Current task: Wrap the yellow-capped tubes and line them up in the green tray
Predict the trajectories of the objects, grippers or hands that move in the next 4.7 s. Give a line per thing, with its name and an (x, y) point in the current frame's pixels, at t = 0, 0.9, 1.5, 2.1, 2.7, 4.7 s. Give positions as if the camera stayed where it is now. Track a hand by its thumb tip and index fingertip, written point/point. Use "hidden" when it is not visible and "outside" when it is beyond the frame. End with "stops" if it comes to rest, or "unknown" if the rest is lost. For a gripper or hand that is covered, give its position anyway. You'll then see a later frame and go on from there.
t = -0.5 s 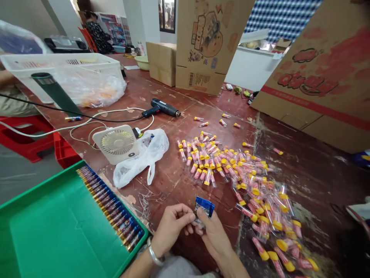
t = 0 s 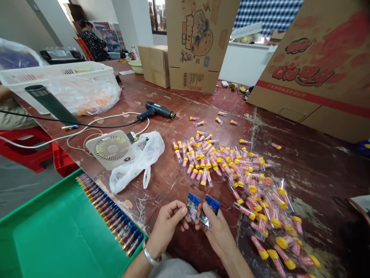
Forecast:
stack of blue wrapper sleeves: (210, 208) (236, 203) (231, 205) (216, 210) (210, 210) (183, 202)
yellow-capped tube: hidden hidden (199, 216) (198, 214) (194, 210) (80, 178)
blue wrapper sleeve: (193, 207) (223, 203) (215, 204) (206, 203) (197, 207) (73, 178)
left hand: (189, 207)/(188, 215) (209, 179)/(209, 178) (204, 223)/(202, 216) (204, 224)/(195, 211) (192, 215)/(194, 208) (70, 184)/(69, 182)
right hand: (203, 205)/(199, 209) (227, 200)/(236, 215) (218, 199)/(226, 212) (201, 209)/(199, 207) (197, 209)/(196, 210) (174, 205)/(176, 210)

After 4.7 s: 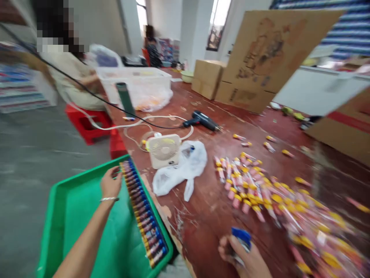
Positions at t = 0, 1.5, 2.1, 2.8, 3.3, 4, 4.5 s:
stack of blue wrapper sleeves: (240, 241) (295, 262) outside outside (297, 277) (285, 274) (275, 269)
yellow-capped tube: hidden hidden hidden (255, 268) (253, 265) (254, 259) (251, 252)
blue wrapper sleeve: hidden (261, 250) (294, 265) (286, 262) (276, 258) (268, 259) (261, 253)
left hand: (125, 169)/(123, 166) (260, 252)/(257, 266) (262, 215)/(257, 209) outside/(259, 271) outside/(256, 263) (266, 272)/(262, 260) (256, 261)/(251, 259)
right hand: (230, 240)/(227, 245) (285, 258)/(268, 248) (304, 265)/outside (296, 261)/outside (275, 262)/(271, 269) (267, 266)/(251, 251) (258, 262)/(244, 249)

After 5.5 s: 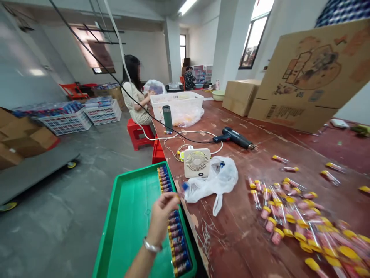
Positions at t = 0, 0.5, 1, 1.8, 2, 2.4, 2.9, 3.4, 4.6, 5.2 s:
yellow-capped tube: (180, 193) (163, 168) stops
blue wrapper sleeve: (183, 188) (164, 168) hidden hidden hidden hidden hidden hidden hidden hidden
left hand: (181, 198)/(180, 197) (161, 168)/(159, 166) (161, 168)/(159, 165) outside outside outside outside outside outside outside

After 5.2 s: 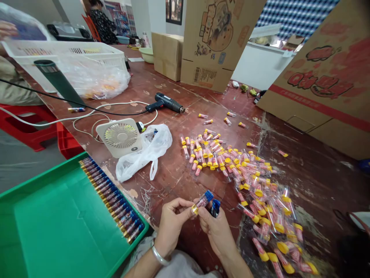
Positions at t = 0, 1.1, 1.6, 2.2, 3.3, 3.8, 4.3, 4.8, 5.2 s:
stack of blue wrapper sleeves: (215, 208) hidden hidden (202, 200) (236, 206) (244, 203) (248, 206) (244, 207) (241, 210)
yellow-capped tube: (201, 203) (78, 185) (76, 163) (86, 161) stops
yellow-capped tube: hidden hidden hidden hidden (208, 168) (201, 164) (211, 196) (211, 213) (210, 213)
blue wrapper sleeve: (204, 200) (75, 182) (79, 161) hidden hidden hidden hidden hidden hidden
blue wrapper sleeve: hidden hidden hidden (193, 206) (215, 198) (228, 199) (233, 203) (226, 204) (222, 204)
left hand: (198, 208)/(196, 208) (85, 189)/(87, 191) (70, 158)/(66, 158) (116, 182)/(114, 176) (213, 200)/(212, 209) (205, 171)/(203, 170) (209, 200)/(207, 193) (211, 220)/(209, 212) (211, 220)/(208, 212)

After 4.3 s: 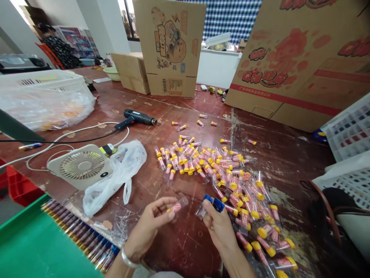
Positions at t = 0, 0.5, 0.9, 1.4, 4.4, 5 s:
stack of blue wrapper sleeves: (218, 205) (213, 207) (212, 211) (200, 215) hidden hidden
yellow-capped tube: (176, 207) (181, 224) (181, 224) (182, 218) (44, 203) (44, 203)
blue wrapper sleeve: (204, 206) (197, 209) (194, 210) (186, 210) hidden hidden
left hand: (178, 211)/(178, 204) (182, 231)/(182, 223) (182, 231)/(182, 223) (183, 232)/(181, 215) unknown
right hand: (205, 201)/(213, 212) (199, 202)/(208, 216) (195, 208)/(200, 218) (185, 214)/(183, 209) unknown

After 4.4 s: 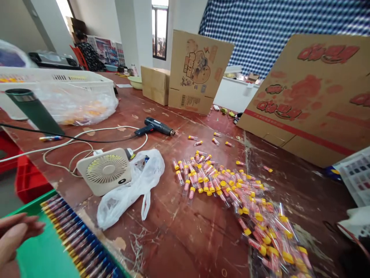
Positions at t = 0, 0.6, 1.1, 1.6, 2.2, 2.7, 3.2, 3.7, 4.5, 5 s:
stack of blue wrapper sleeves: hidden hidden (327, 200) (250, 144) (230, 135) (219, 136) (210, 151) (209, 159) (209, 172) (212, 175)
pile of yellow-capped tubes: (240, 193) (240, 193) (240, 193) (240, 193) (240, 193) (240, 193) (211, 172) (221, 186) (235, 209) (238, 197)
yellow-capped tube: (193, 137) (193, 137) (193, 137) (193, 137) (196, 138) (197, 139) (200, 151) hidden hidden hidden
yellow-capped tube: (198, 143) (198, 143) (198, 143) (198, 143) (198, 143) (199, 142) (201, 155) hidden hidden hidden
yellow-capped tube: (228, 144) (228, 144) (228, 144) (228, 144) (225, 155) hidden hidden hidden hidden hidden

